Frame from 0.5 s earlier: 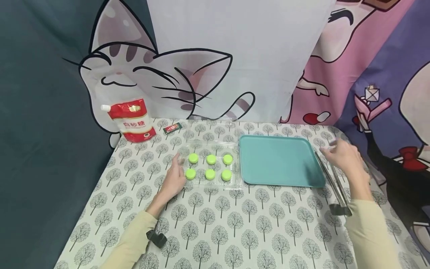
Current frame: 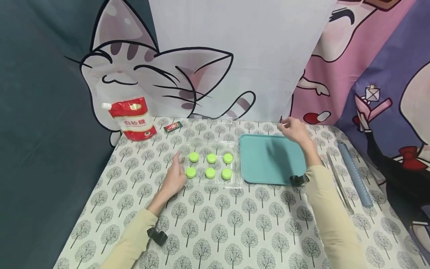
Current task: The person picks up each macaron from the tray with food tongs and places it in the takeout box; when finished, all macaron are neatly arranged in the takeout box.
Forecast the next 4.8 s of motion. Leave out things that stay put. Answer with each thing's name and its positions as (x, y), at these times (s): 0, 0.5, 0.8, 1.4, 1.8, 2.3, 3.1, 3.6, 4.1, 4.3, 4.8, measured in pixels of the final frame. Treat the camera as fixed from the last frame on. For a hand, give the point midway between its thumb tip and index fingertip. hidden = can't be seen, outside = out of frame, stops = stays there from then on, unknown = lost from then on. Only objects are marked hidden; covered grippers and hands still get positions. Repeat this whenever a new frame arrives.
left hand: (179, 158) (179, 158) (179, 158) (179, 158) (179, 157) (167, 152) (172, 172) (176, 178) stops
right hand: (280, 124) (250, 126) (240, 129) (244, 106) (249, 102) (248, 134) (241, 181) (243, 183) (240, 186) stops

